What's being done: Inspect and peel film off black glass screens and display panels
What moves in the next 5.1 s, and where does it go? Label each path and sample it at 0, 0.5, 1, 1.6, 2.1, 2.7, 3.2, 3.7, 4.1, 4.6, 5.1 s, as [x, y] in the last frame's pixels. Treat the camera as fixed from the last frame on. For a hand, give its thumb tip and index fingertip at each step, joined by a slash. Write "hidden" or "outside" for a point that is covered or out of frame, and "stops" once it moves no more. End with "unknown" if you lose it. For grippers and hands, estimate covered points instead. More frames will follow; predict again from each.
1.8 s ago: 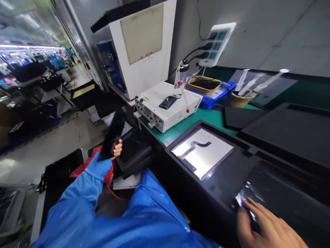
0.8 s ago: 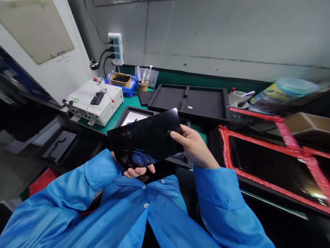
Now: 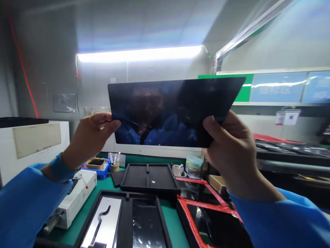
black display panel with silver back and flex cable: [170, 112] [184, 81] [198, 37] [140, 72] [159, 74] [187, 23] [177, 41] [172, 49] [176, 58] [147, 211] outside
left hand: [121, 123]/[117, 125] [112, 98]/[108, 101] [101, 72]/[99, 77] [97, 51]/[98, 49] [131, 72]/[146, 11] [106, 64]/[104, 74] [98, 52]/[96, 63] [96, 50]/[92, 62] [101, 66]/[97, 68] [118, 210]/[128, 209] outside
right hand: [204, 117]/[206, 109] [226, 88]/[224, 83] [274, 35]/[271, 30] unknown

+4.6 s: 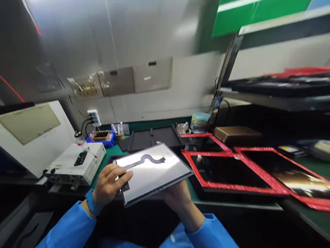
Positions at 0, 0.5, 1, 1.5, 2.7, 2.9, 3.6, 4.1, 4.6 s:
black display panel with silver back and flex cable: [152, 172] [156, 197] [156, 201] [160, 201] [188, 163] [194, 156] [186, 203] [188, 200] [204, 199]
left hand: [123, 175]/[133, 173] [128, 208]/[142, 209] [129, 214]/[145, 210] [134, 213]/[141, 213] unknown

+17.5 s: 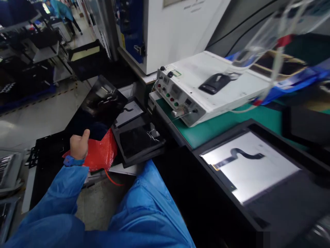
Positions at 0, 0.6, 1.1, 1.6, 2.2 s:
black display panel with silver back and flex cable: [140, 139] [133, 134] [142, 138] [141, 137] [138, 134]

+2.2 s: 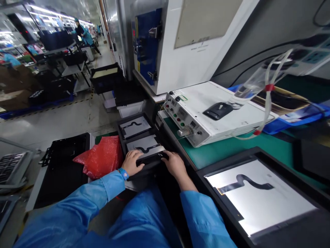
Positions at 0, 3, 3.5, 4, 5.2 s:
black glass screen panel: hidden hidden [132, 120] [166, 181] outside

